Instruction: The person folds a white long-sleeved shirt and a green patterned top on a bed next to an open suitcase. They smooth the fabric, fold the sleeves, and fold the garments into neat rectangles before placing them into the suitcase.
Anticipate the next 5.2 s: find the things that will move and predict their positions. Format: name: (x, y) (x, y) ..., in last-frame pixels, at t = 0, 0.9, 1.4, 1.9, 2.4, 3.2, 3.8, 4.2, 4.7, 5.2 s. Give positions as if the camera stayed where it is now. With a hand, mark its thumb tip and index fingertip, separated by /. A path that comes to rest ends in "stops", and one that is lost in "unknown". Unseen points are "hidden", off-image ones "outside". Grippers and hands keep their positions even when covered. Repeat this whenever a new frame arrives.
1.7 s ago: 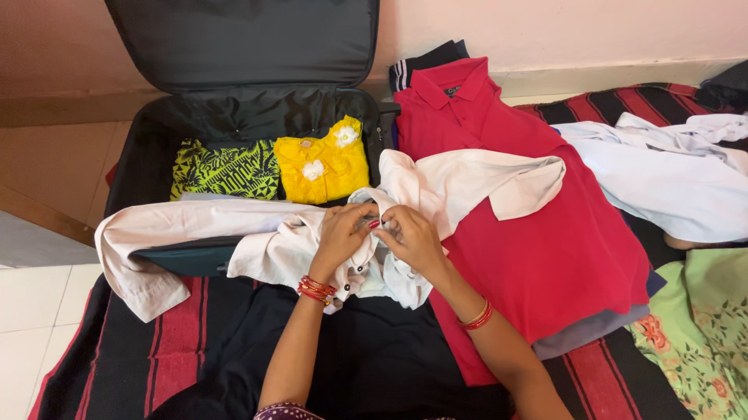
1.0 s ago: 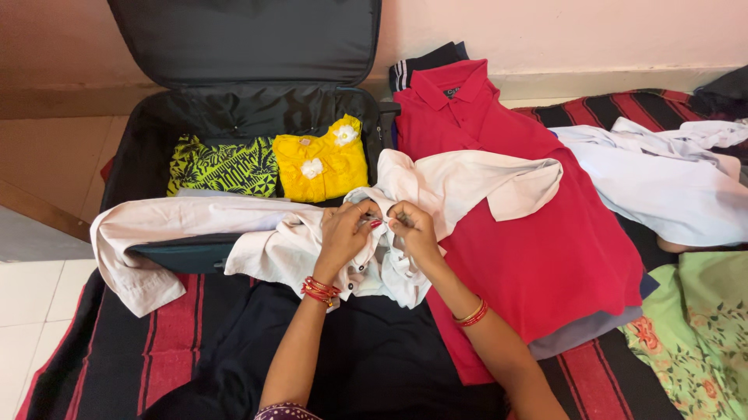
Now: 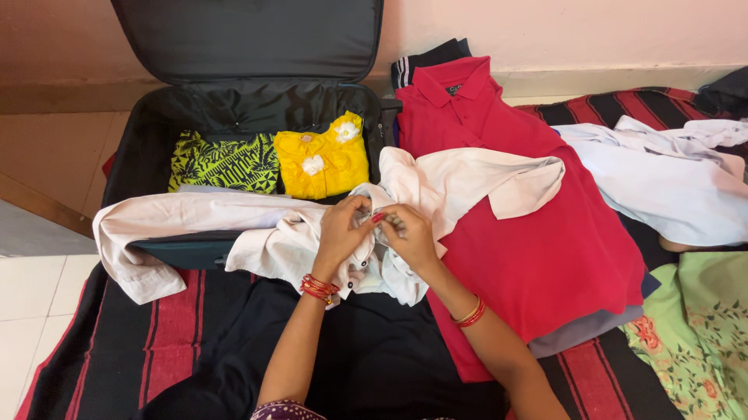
white long-sleeved shirt with dark buttons: (374, 241) (370, 242) (371, 242) (373, 243) (376, 245) (377, 244) (390, 234) (381, 236) (386, 230) (387, 232)
left hand: (374, 221)/(368, 207) (367, 217)/(364, 210) (368, 222)/(365, 218) (369, 226)/(368, 213) (375, 227)/(368, 213) (380, 230)/(374, 210) (374, 222)/(371, 209) (360, 223)/(362, 213) (364, 202)/(359, 200) (383, 203)/(375, 189)
right hand: (382, 222)/(381, 213) (374, 224)/(380, 222) (378, 221)/(379, 220) (383, 218)/(380, 217) (383, 216)/(379, 216) (383, 218)/(390, 223) (433, 193)/(433, 192) (395, 215)/(390, 217) (439, 182)/(442, 168) (429, 185)/(431, 158)

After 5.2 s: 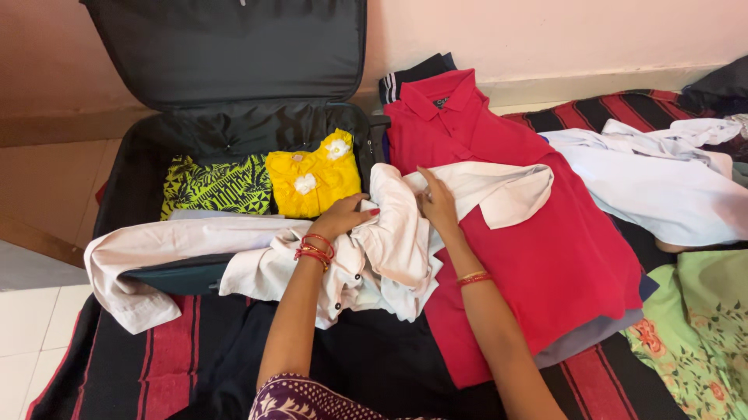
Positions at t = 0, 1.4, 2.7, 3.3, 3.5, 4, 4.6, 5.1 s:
white long-sleeved shirt with dark buttons: (380, 243) (405, 243) (376, 230) (382, 238) (384, 237) (519, 235) (720, 352) (611, 277)
left hand: (375, 214)/(367, 200) (410, 199)/(427, 191) (307, 187)/(309, 178) (304, 236)/(310, 217) (298, 241)/(303, 219) (403, 301)/(413, 288) outside/(570, 375) (416, 306)/(452, 294)
right hand: (420, 194)/(419, 167) (440, 211)/(439, 176) (467, 182)/(461, 173) (500, 173)/(492, 162) (519, 169)/(506, 155) (668, 207)/(669, 184) outside outside

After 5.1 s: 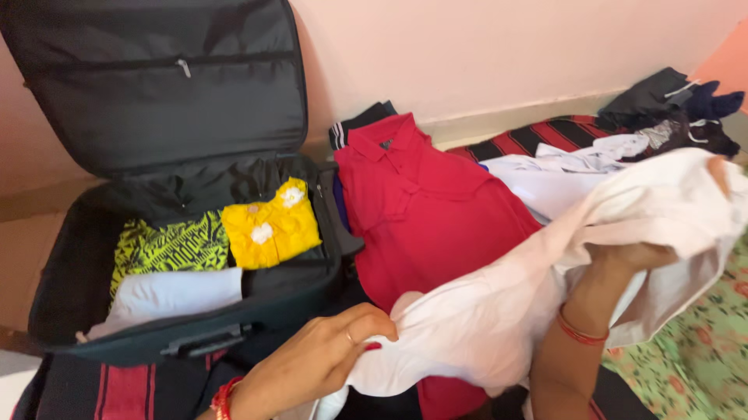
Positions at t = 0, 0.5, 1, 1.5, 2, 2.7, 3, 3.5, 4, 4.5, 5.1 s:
white long-sleeved shirt with dark buttons: (526, 292) (396, 196) (392, 200) (398, 208) (406, 205) (405, 209) (434, 216) (421, 229) (433, 224) (435, 226) (424, 218)
left hand: (364, 347)/(393, 330) (277, 154)/(282, 131) (312, 233)/(327, 212) (361, 313)/(358, 283) (372, 313)/(373, 296) (400, 310)/(406, 290) (406, 314)/(413, 284) (408, 371)/(409, 366) (391, 200)/(393, 194) (388, 185)/(396, 181) (371, 131)/(373, 131)
right hand: (661, 175)/(717, 156) (417, 79)/(436, 46) (433, 202)/(428, 191) (527, 271)/(531, 260) (554, 239)/(560, 224) (515, 247)/(520, 242) (601, 217)/(612, 206) (553, 289)/(562, 278) (452, 291)/(459, 276) (454, 302)/(457, 284) (478, 309)/(474, 294)

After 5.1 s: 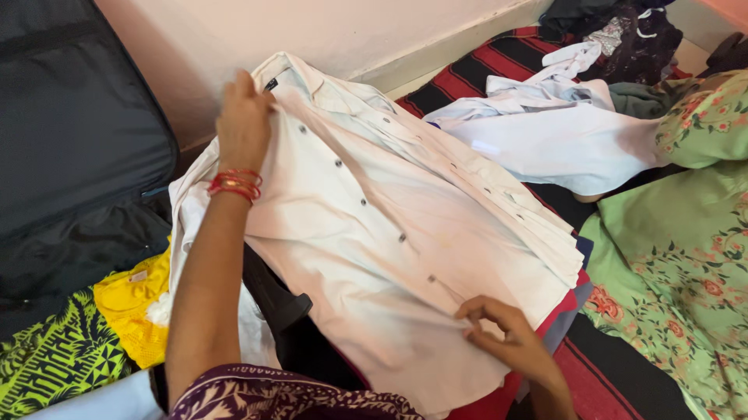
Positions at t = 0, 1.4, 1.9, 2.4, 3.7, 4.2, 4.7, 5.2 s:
white long-sleeved shirt with dark buttons: (374, 228) (374, 212) (374, 210) (377, 209) (381, 241) (379, 237) (377, 227) (374, 232)
left hand: (266, 107)/(271, 107) (307, 126)/(250, 64) (318, 149)/(299, 99) (315, 205)/(308, 205) (304, 242)/(308, 236) (306, 230)/(304, 211) (326, 278)/(330, 232) (325, 262)/(324, 224)
right hand: (467, 337)/(459, 318) (517, 282)/(505, 265) (520, 300)/(498, 279) (441, 355)/(442, 315) outside/(386, 404) (466, 303)/(473, 296) (492, 292)/(500, 286) outside/(388, 402)

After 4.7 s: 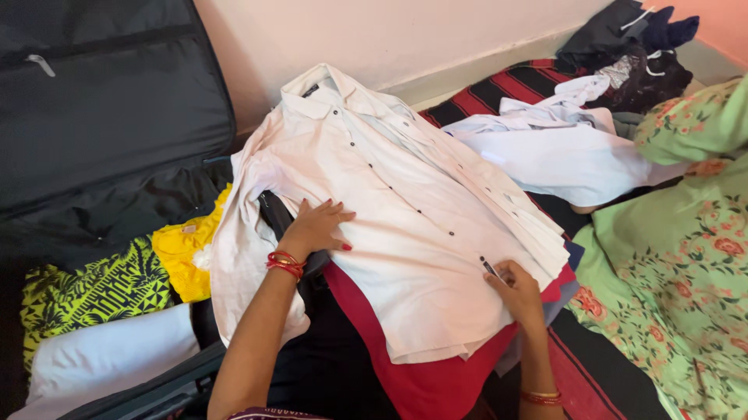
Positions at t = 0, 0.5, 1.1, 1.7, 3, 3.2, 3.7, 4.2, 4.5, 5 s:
white long-sleeved shirt with dark buttons: (392, 210) (390, 209) (388, 211) (387, 214) (382, 212) (386, 214) (376, 210) (390, 210) (385, 210) (381, 196)
left hand: (345, 248)/(351, 212) (345, 235)/(347, 204) (340, 230)/(342, 221) (346, 234)/(341, 225) (339, 239)/(346, 218) (341, 241)/(347, 217) (342, 248)/(351, 214) (341, 249)/(350, 215) (342, 250)/(353, 216) (345, 252)/(354, 221)
right hand: (485, 274)/(493, 270) (402, 380)/(388, 344) (415, 370)/(401, 361) (449, 271)/(452, 251) (351, 152)/(347, 134) (336, 142)/(336, 124) (333, 116)/(327, 102) (334, 125)/(341, 122) (332, 104)/(334, 99) (322, 146)/(328, 119)

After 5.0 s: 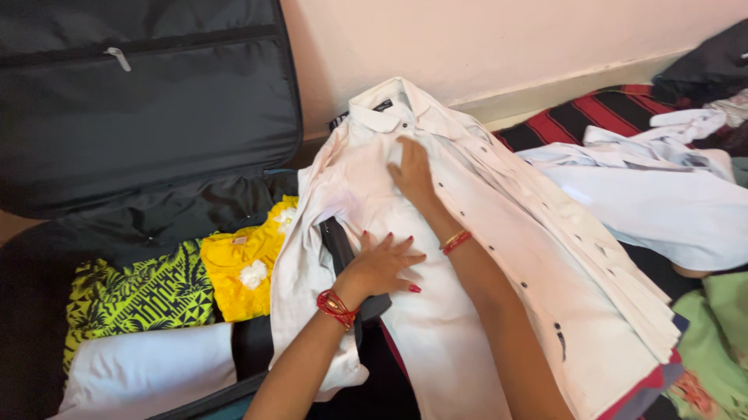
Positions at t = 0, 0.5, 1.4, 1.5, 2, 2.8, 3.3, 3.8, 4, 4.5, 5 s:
white long-sleeved shirt with dark buttons: (450, 228) (456, 248) (472, 257) (472, 257) (466, 254) (467, 256) (467, 256) (464, 256) (469, 260) (478, 266) (483, 267)
left hand: (411, 292)/(423, 257) (413, 292)/(419, 256) (406, 307)/(424, 262) (407, 306)/(424, 261) (407, 306)/(424, 262) (409, 301)/(423, 261) stops
right hand: (390, 166)/(400, 139) (455, 273)/(452, 240) (580, 369)/(587, 340) (588, 363)/(590, 340) (623, 292)/(629, 279) (612, 290)/(618, 277) (597, 281)/(607, 272) (591, 272)/(601, 262) (595, 270)/(605, 264) (546, 352)/(550, 338) (535, 373)/(533, 356)

